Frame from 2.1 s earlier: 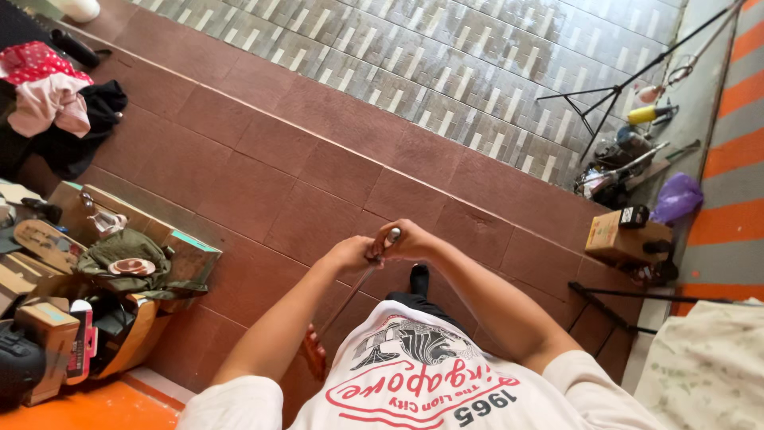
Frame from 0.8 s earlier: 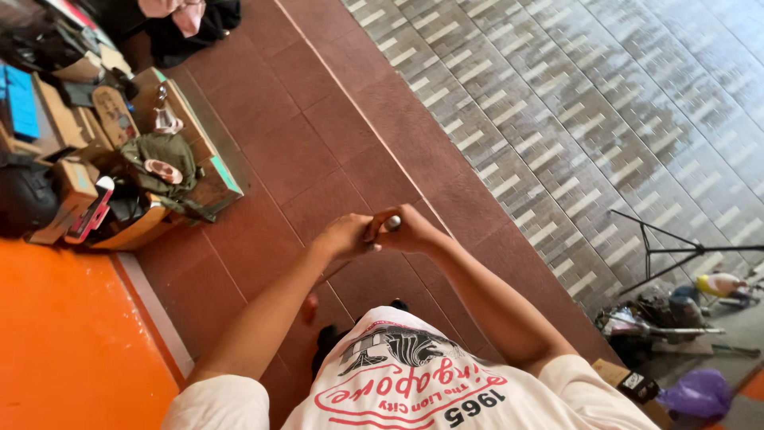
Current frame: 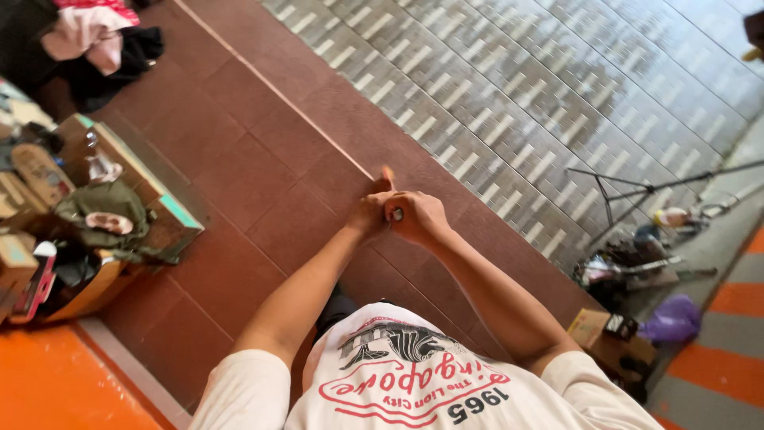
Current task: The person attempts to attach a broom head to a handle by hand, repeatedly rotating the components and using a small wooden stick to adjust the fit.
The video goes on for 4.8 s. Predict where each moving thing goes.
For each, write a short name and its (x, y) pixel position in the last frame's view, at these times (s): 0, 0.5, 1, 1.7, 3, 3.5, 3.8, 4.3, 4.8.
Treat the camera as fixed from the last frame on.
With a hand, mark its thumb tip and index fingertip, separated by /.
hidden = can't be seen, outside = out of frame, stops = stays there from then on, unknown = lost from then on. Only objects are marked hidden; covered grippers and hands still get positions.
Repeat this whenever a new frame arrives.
long-handled broom: (389, 197) (460, 179) (511, 238) outside outside outside outside outside outside
left hand: (395, 206)/(400, 200) (451, 214)/(461, 201) (499, 255)/(516, 255) (615, 428)/outside outside outside outside outside outside
right hand: (395, 215)/(391, 216) (452, 214)/(448, 210) (522, 268)/(519, 258) outside outside outside outside outside outside

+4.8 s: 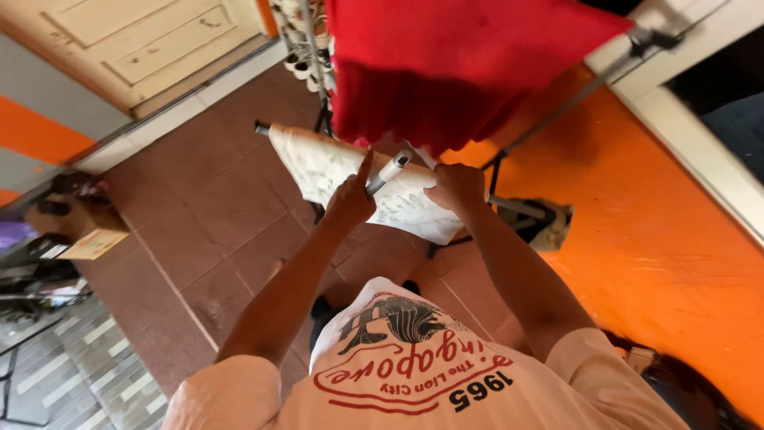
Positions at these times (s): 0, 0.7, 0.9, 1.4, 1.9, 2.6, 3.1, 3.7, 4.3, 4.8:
long-handled broom: (376, 185) (428, 161) (431, 160) (436, 165) (452, 166) (480, 204) (483, 195) (458, 134) (456, 178) (439, 203)
drying rack with towels: (400, 155) (433, 141) (435, 134) (437, 133) (459, 144) (471, 163) (483, 166) (487, 139) (481, 160) (472, 158)
left hand: (365, 194)/(367, 147) (425, 171)/(425, 130) (424, 169)/(429, 140) (430, 174)/(435, 143) (450, 173)/(458, 147) (480, 207)/(484, 187) (488, 204)/(495, 172) (454, 142)/(466, 116) (470, 176)/(477, 151) (465, 180)/(473, 162)
right hand: (432, 188)/(440, 179) (452, 183)/(464, 163) (505, 142)/(512, 143) (587, 113)/(589, 111) (616, 147)/(619, 146) (638, 164)/(639, 165) (668, 187)/(673, 184) (640, 145)/(641, 147) (584, 206)/(603, 206) (530, 246)/(542, 245)

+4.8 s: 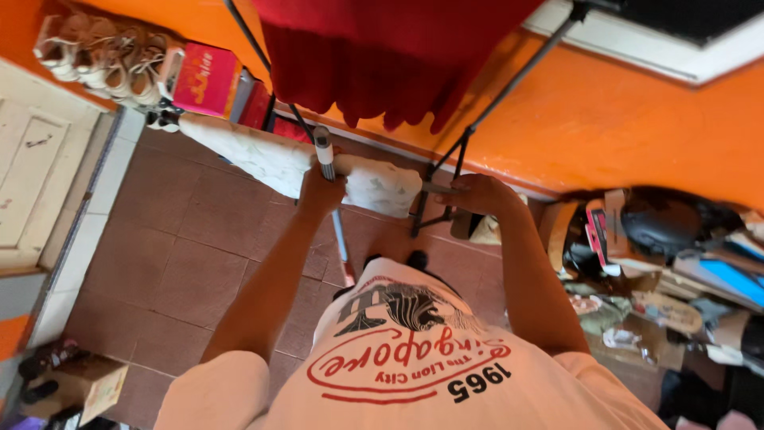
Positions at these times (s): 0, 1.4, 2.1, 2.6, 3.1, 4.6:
long-handled broom: (334, 215) (387, 254) (536, 316) (542, 357) (614, 342) (622, 250)
drying rack with towels: (352, 137) (357, 137) (367, 158) stops
left hand: (343, 179)/(341, 156) (401, 213)/(393, 203) (542, 307)/(537, 289) (531, 340)/(531, 325) (601, 325)/(593, 307) (610, 262)/(601, 248)
right hand: (441, 200)/(457, 186) (450, 224)/(458, 192) (550, 339)/(546, 314) (565, 380)/(569, 359) (642, 356)/(640, 346) (638, 273)/(634, 265)

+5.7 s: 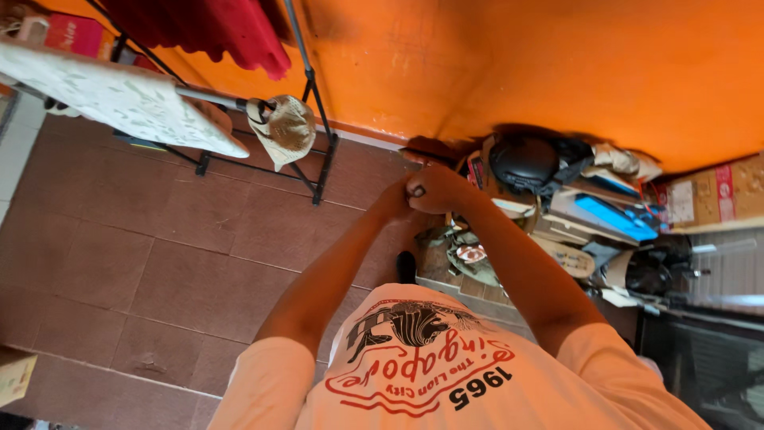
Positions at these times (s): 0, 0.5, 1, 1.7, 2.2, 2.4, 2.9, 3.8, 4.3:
long-handled broom: (418, 189) (373, 243) (350, 240) (314, 241) (301, 248) (306, 244) (261, 377) outside outside
left hand: (424, 196)/(423, 177) (399, 233)/(399, 209) (363, 217)/(362, 210) (328, 227)/(317, 223) (290, 221)/(281, 211) (298, 233)/(297, 232) (280, 317)/(265, 320) (269, 415)/(267, 415) outside
right hand: (413, 201)/(418, 199) (380, 219)/(383, 220) (339, 212)/(343, 217) (300, 222)/(306, 227) (247, 241)/(273, 236) (252, 257)/(275, 258) (261, 331)/(275, 328) outside outside

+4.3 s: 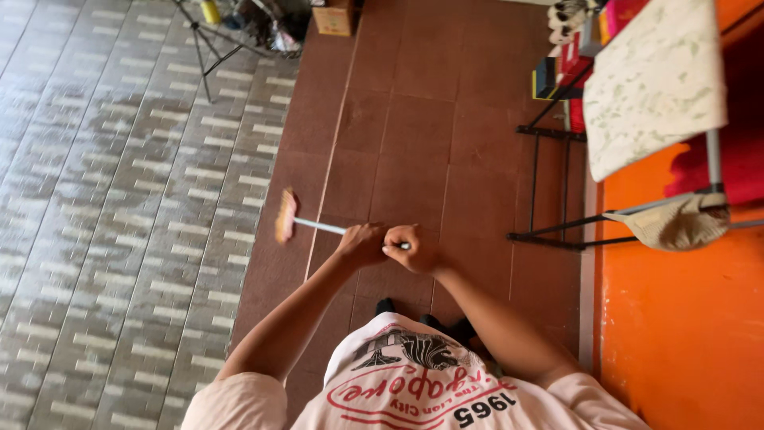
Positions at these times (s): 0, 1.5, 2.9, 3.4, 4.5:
long-handled broom: (338, 229) (531, 292) (274, 296) (480, 341) (488, 364)
left hand: (389, 246)/(387, 238) (538, 286)/(536, 281) (352, 297)/(346, 292) (470, 341)/(465, 332) (492, 348)/(487, 348)
right hand: (387, 249)/(397, 251) (559, 276)/(561, 291) (337, 287)/(345, 298) (459, 350)/(476, 361) (476, 347)/(492, 357)

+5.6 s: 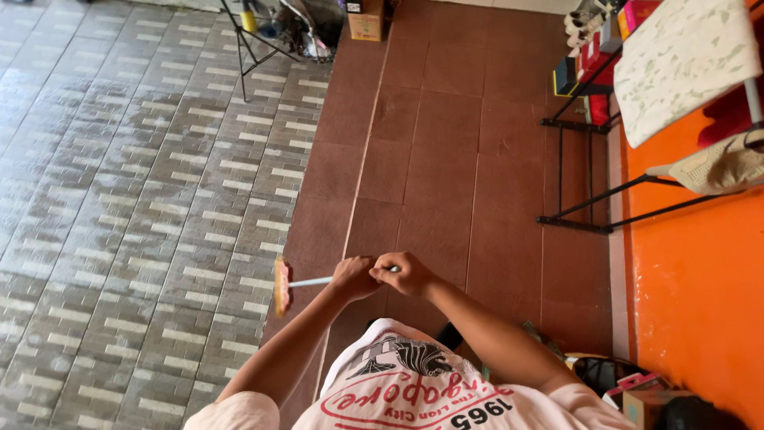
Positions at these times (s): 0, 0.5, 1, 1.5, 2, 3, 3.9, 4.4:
long-handled broom: (325, 281) (494, 287) (548, 308) (464, 297) (613, 315) (289, 330) (438, 352) (420, 361)
left hand: (384, 277)/(374, 272) (495, 303)/(486, 295) (532, 321)/(542, 309) (542, 319)/(526, 304) (602, 328)/(589, 325) (356, 328)/(351, 315) (434, 356)/(437, 349) (426, 357)/(427, 352)
right hand: (372, 272)/(382, 279) (484, 289)/(503, 302) (528, 309)/(543, 320) (539, 297)/(538, 309) (621, 305)/(624, 319) (343, 321)/(355, 337) (410, 369)/(424, 374) (402, 367)/(412, 373)

